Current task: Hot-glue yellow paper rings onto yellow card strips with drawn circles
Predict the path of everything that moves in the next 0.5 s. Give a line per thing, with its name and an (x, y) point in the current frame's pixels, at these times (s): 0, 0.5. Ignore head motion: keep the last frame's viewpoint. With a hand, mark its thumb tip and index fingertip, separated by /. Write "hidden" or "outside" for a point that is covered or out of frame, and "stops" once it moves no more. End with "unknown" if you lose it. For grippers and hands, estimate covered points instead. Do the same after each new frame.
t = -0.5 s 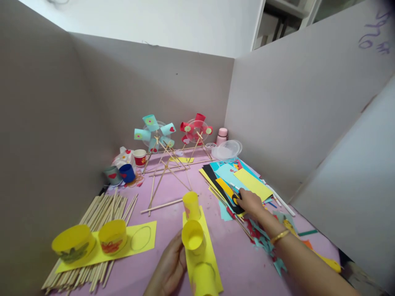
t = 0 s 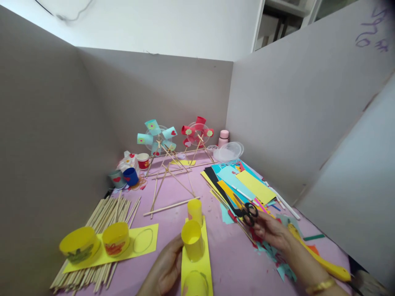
black-handled scissors: (246, 210) (239, 251)
right hand: (245, 207)/(244, 214) (238, 257)/(229, 247)

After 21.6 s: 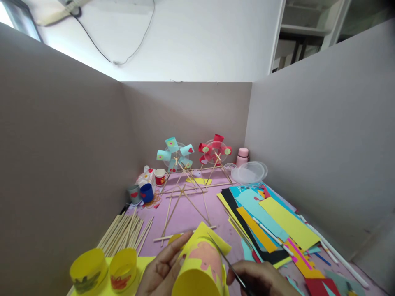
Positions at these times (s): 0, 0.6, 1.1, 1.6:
yellow card strip with tall yellow paper rings: hidden hidden (203, 264) (212, 270)
black-handled scissors: hidden hidden (243, 275) (255, 286)

